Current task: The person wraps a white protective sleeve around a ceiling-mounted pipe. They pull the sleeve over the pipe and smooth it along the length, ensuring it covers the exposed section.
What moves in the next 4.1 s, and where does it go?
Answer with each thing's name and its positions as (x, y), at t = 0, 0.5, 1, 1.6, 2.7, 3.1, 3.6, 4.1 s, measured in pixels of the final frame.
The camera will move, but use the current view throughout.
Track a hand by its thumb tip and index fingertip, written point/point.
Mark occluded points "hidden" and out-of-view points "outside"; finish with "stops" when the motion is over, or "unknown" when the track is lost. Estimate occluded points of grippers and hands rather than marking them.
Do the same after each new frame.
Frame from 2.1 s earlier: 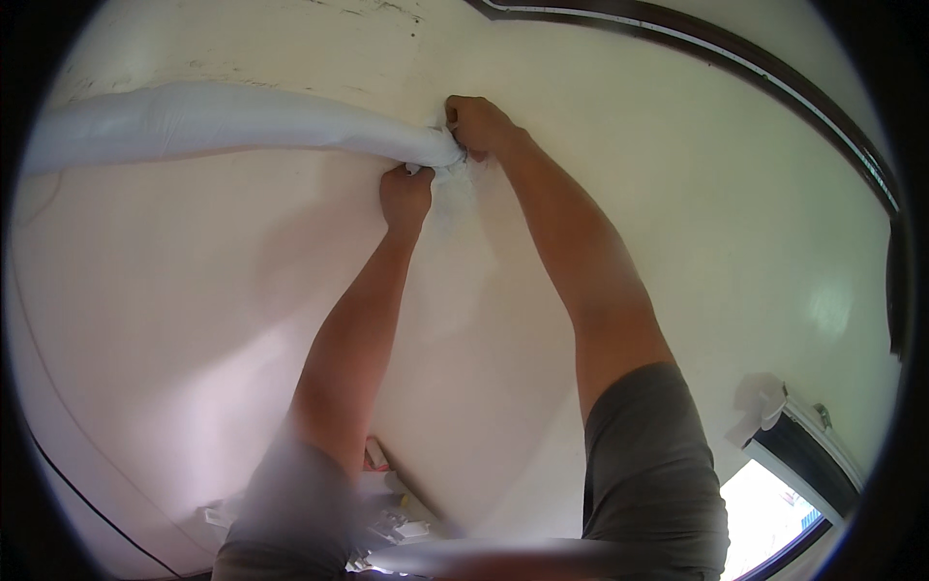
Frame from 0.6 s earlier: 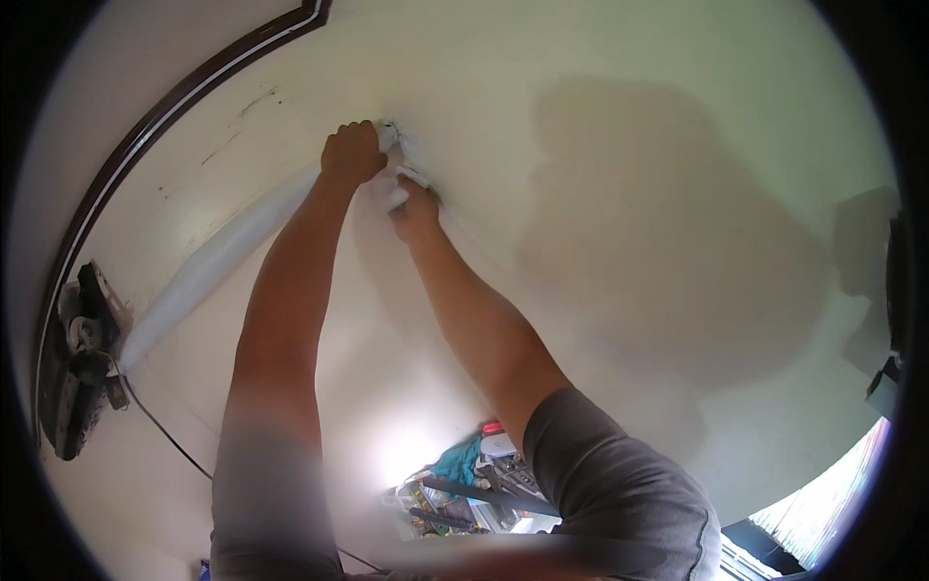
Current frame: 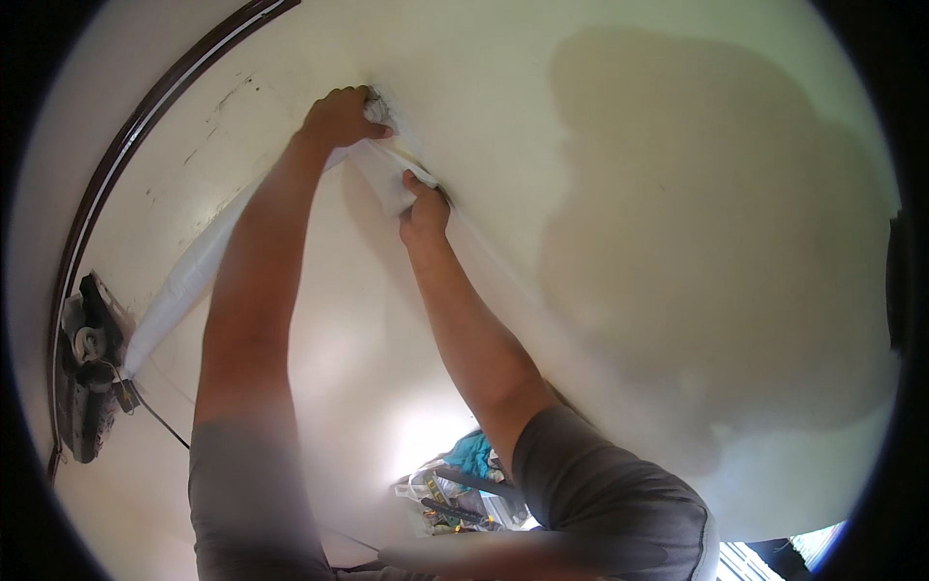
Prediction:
roll of white wrapping tape: (414, 190) (415, 194) (356, 99) (348, 90) (315, 101) (325, 106) (322, 123) (314, 129)
left hand: (372, 126)/(361, 105) (371, 126)/(368, 101) (356, 128)/(358, 75) (348, 99)/(342, 82) (330, 109)/(326, 96) (330, 115)/(335, 100) (320, 132)/(333, 124) (314, 138)/(325, 131)
right hand: (407, 171)/(419, 163) (414, 173)/(425, 165) (358, 76)/(368, 79) (386, 142)/(379, 103) (393, 141)/(382, 101) (394, 143)/(382, 103) (400, 142)/(380, 101) (389, 143)/(378, 106)

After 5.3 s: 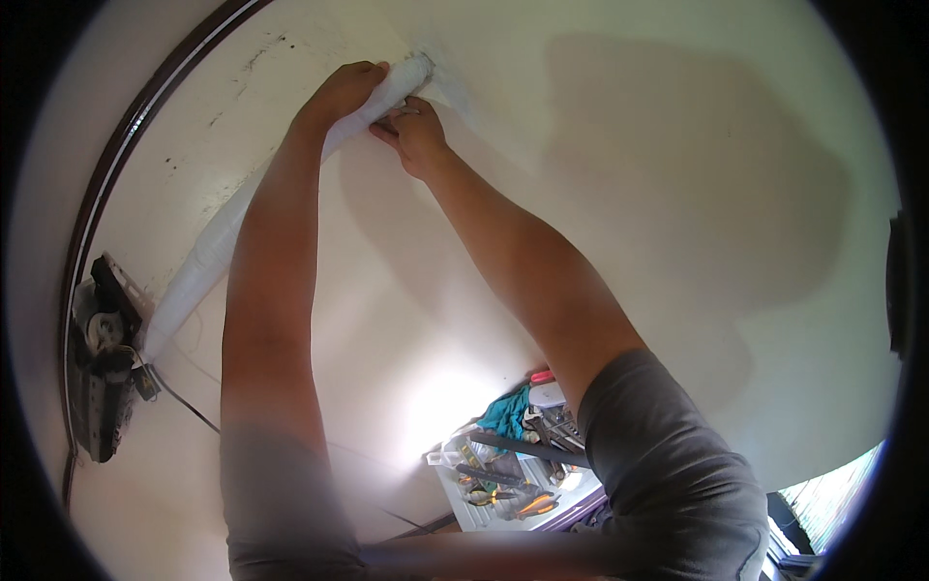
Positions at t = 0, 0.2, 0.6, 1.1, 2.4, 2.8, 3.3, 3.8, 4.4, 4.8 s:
roll of white wrapping tape: (383, 121) (377, 121) (370, 131) (409, 116) (416, 109) (416, 104) (423, 117) (423, 114) (422, 108) (424, 126)
left hand: (387, 72)/(382, 79) (382, 67)/(376, 75) (388, 65)/(380, 79) (401, 61)/(404, 60) (392, 63)/(394, 62) (388, 58)/(392, 55) (383, 68)/(392, 66) (391, 50)/(396, 48) (389, 52)/(381, 46) (418, 62)/(401, 67)
right hand: (388, 112)/(396, 95) (386, 110)/(393, 96) (378, 112)/(380, 112) (420, 88)/(414, 99) (406, 94)/(416, 94) (404, 93)/(420, 91) (415, 98)/(418, 100) (418, 93)/(424, 94) (416, 92)/(424, 93) (426, 96)/(432, 97)

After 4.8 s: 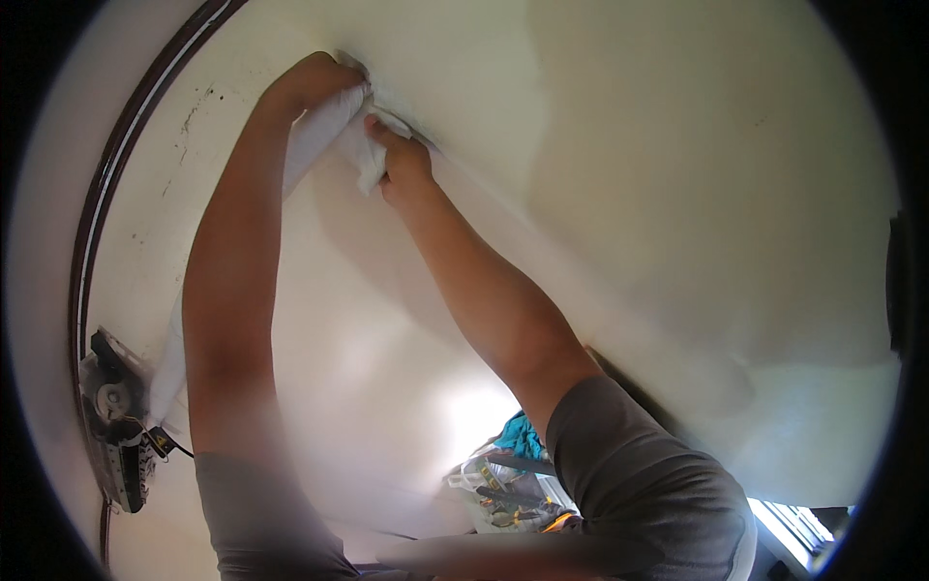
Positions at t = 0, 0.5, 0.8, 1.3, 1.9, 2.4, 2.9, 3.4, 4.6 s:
roll of white wrapping tape: (382, 148) (388, 144) (371, 138) (334, 75) (330, 72) (319, 94) (324, 75) (323, 79) (311, 71)
left hand: (359, 80)/(346, 89) (326, 79)/(333, 68) (322, 128)/(343, 94) (323, 70)/(316, 75) (324, 75)/(311, 76) (314, 128)/(318, 143) (394, 101)/(371, 76) (398, 90)/(372, 67) (411, 85)/(400, 65)
right hand: (376, 116)/(386, 115) (389, 109)/(397, 106) (386, 105)/(396, 97) (357, 84)/(344, 63) (373, 104)/(333, 83) (363, 95)/(322, 74) (329, 74)/(305, 71) (314, 108)/(331, 82) (322, 77)/(294, 68)

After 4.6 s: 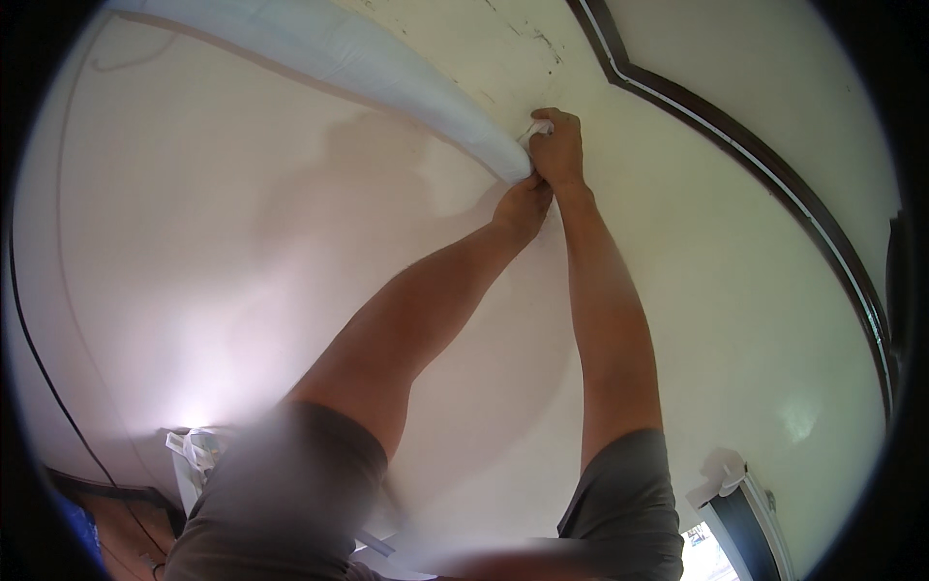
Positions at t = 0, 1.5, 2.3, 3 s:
roll of white wrapping tape: (540, 131) hidden (482, 182) (490, 211)
left hand: (533, 211)/(541, 193) (471, 199)/(472, 174) (496, 183)/(487, 162) (489, 201)/(468, 210)
right hand: (535, 141)/(542, 113) (495, 177)/(498, 147) (572, 160)/(553, 162) (497, 208)/(480, 202)

